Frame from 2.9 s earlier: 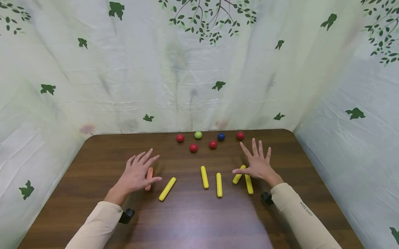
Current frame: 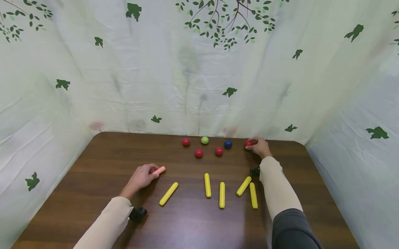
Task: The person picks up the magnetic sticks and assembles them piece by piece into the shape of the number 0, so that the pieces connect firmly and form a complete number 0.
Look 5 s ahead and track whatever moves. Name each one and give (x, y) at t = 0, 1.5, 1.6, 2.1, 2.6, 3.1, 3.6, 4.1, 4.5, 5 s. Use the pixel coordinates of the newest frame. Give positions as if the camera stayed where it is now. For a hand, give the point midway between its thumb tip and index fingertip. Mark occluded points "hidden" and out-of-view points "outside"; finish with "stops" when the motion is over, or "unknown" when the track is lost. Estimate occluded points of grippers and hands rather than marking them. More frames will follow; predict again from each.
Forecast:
short pink magnetic stick: (157, 172) (181, 162) (181, 162) (181, 161) (183, 161) stops
red magnetic ball: (249, 144) (251, 145) (251, 144) (251, 145) (247, 146) (226, 153) (207, 159) (201, 163) stops
left hand: (153, 172) (177, 162) (177, 161) (177, 161) (179, 160) stops
right hand: (242, 144) (243, 145) (243, 144) (245, 146) (239, 145) (218, 153) (199, 159) (194, 162) stops

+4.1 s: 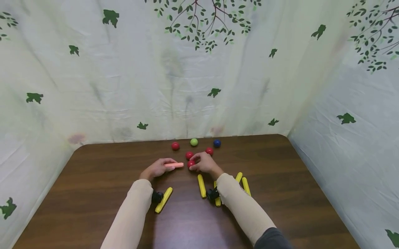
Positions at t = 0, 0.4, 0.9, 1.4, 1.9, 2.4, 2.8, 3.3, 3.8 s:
left hand: (170, 166) (170, 166) (171, 167) (171, 167) (170, 165) (165, 156) (167, 144) (171, 147) (170, 149)

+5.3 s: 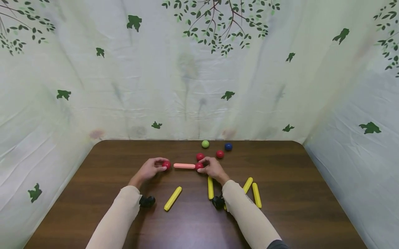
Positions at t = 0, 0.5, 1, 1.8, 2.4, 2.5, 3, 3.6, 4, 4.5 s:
left hand: (162, 164) (163, 164) (164, 165) (165, 166) (160, 171) (158, 174) (167, 190) (172, 195) (172, 196) (170, 192)

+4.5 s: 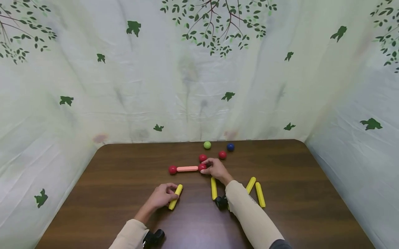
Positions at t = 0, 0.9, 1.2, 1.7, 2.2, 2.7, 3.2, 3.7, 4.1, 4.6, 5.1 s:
yellow magnetic stick: (176, 196) (169, 189) (170, 187) stops
left hand: (173, 193) (166, 184) (165, 183) (166, 182) (166, 182) (166, 181) (165, 181) (165, 168) (169, 168) stops

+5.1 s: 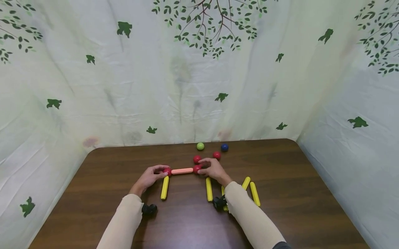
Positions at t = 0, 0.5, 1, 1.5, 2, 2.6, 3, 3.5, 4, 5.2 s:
red magnetic ball: (216, 156) (216, 156) (216, 156) (216, 156) (214, 160) (187, 183) (166, 202) (163, 205) stops
right hand: (192, 167) (211, 155) (208, 156) (208, 157) (205, 161) (178, 186) (158, 203) (155, 209) stops

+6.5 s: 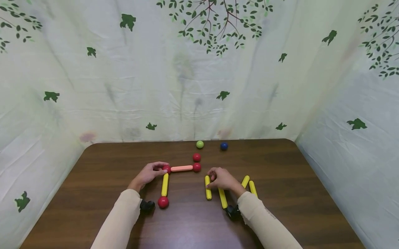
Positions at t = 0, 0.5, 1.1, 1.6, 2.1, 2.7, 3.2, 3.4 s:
yellow magnetic stick: (208, 187) (210, 188) (199, 195) (186, 211) (169, 220) (161, 229) (159, 225) (160, 225)
right hand: (201, 182) (199, 182) (189, 186) (174, 201) (162, 213) (157, 219) stops

